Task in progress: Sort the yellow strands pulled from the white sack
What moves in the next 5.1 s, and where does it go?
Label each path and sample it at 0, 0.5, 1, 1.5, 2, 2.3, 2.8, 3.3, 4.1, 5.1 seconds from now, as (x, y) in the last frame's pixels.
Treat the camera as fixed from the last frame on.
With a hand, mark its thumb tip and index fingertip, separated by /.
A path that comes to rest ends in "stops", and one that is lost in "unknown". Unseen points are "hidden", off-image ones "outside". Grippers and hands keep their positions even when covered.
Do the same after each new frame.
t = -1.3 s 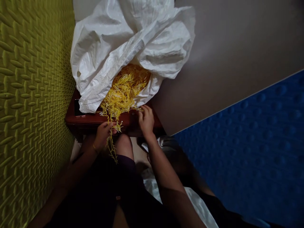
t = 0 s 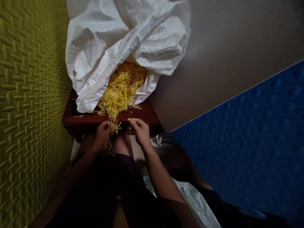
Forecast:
small bundle of yellow strands: (130, 120) (129, 121) (127, 122) (126, 124) (127, 126) (146, 118) (129, 126) (126, 130) stops
left hand: (114, 125)/(113, 127) (118, 127)/(117, 128) (117, 128)/(116, 130) (116, 128)/(117, 128) (118, 129)/(116, 131) (116, 130)/(114, 132) (116, 128)/(116, 129) (116, 129)/(116, 126) (117, 130)/(117, 127) (115, 134)/(117, 135)
right hand: (133, 120)/(130, 120) (120, 127)/(120, 128) (118, 129)/(118, 125) (121, 126)/(120, 124) (119, 128)/(120, 128) (141, 117)/(142, 118) (126, 128)/(124, 125) (119, 130)/(119, 131) (120, 129)/(117, 131) (127, 124)/(123, 125)

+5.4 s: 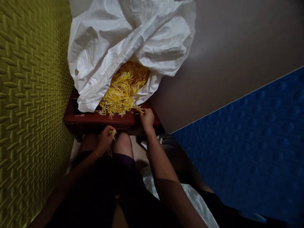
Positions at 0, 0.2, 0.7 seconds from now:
left hand: (115, 132)/(115, 133) (114, 130)/(113, 131) (121, 120)/(120, 121)
right hand: (141, 112)/(140, 112) (139, 111)/(138, 112) (126, 124)/(125, 126)

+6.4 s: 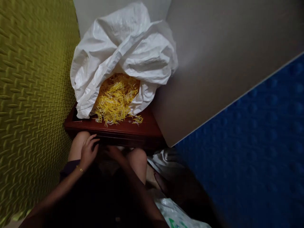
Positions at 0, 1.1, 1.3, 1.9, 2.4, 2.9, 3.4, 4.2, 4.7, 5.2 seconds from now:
tangled clump of yellow strands: hidden hidden hidden hidden (109, 115) (109, 115) (111, 117) (107, 121) (106, 134) (108, 135)
left hand: (98, 145)/(100, 140) (116, 144)/(115, 142) (114, 130)/(114, 130) (112, 121)/(113, 122) (110, 118)/(112, 121) (112, 122)/(111, 123) (111, 108)/(114, 103) (101, 123)/(104, 125) (107, 131)/(111, 131) (106, 132)/(108, 129)
right hand: (106, 145)/(107, 141) (111, 113)/(111, 111) (115, 114)/(114, 115) (117, 114)/(120, 108) (108, 126)/(106, 127) (114, 109)/(115, 109) (115, 116)/(114, 116) (109, 127)/(108, 126) (113, 138)/(109, 137) unknown

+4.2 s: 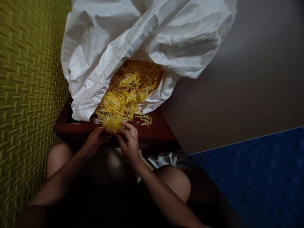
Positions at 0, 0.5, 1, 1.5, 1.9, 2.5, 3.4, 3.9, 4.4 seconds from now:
tangled clump of yellow strands: (113, 125) (112, 142) (114, 144) (117, 142) (123, 134) (127, 142) (121, 135) (113, 139) (117, 139)
left hand: (104, 127)/(107, 129) (114, 138)/(118, 138) (113, 139)/(113, 134) (119, 141)/(117, 135) (112, 137)/(111, 135) (112, 139)/(115, 135) (118, 139)/(120, 137) (113, 135)/(114, 137) (117, 137)/(118, 139)
right hand: (118, 135)/(116, 133) (122, 148)/(116, 146) unknown

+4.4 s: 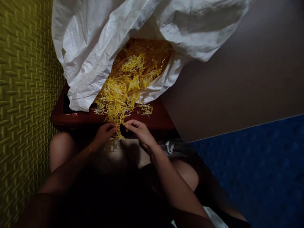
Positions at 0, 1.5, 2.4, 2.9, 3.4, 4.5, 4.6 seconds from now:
tangled clump of yellow strands: (117, 130) (118, 127) (120, 128) (117, 126) (118, 123) (119, 129) (119, 128)
right hand: (125, 125)/(126, 126) (120, 129)/(120, 128) (124, 129)/(124, 131) (142, 117)/(141, 115) (122, 126)/(121, 124) (148, 114)/(150, 113) (142, 117)/(143, 112)

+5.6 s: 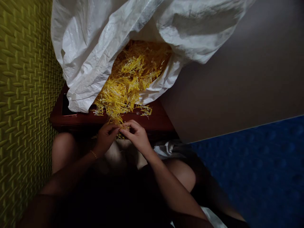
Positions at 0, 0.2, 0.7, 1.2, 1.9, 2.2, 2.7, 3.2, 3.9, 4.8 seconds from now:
left hand: (119, 129)/(121, 128) (119, 129)/(121, 128) (121, 130)/(122, 132) (117, 124)/(119, 125) (115, 125)/(109, 124) (121, 133)/(122, 133) (118, 128)/(117, 130) (121, 133)/(120, 135) stops
right hand: (121, 130)/(121, 127) (122, 130)/(121, 127) (124, 127)/(123, 128) (138, 121)/(135, 119) (127, 127)/(128, 128) (127, 130)/(127, 130) (131, 126)/(128, 127) (123, 131)/(124, 132) stops

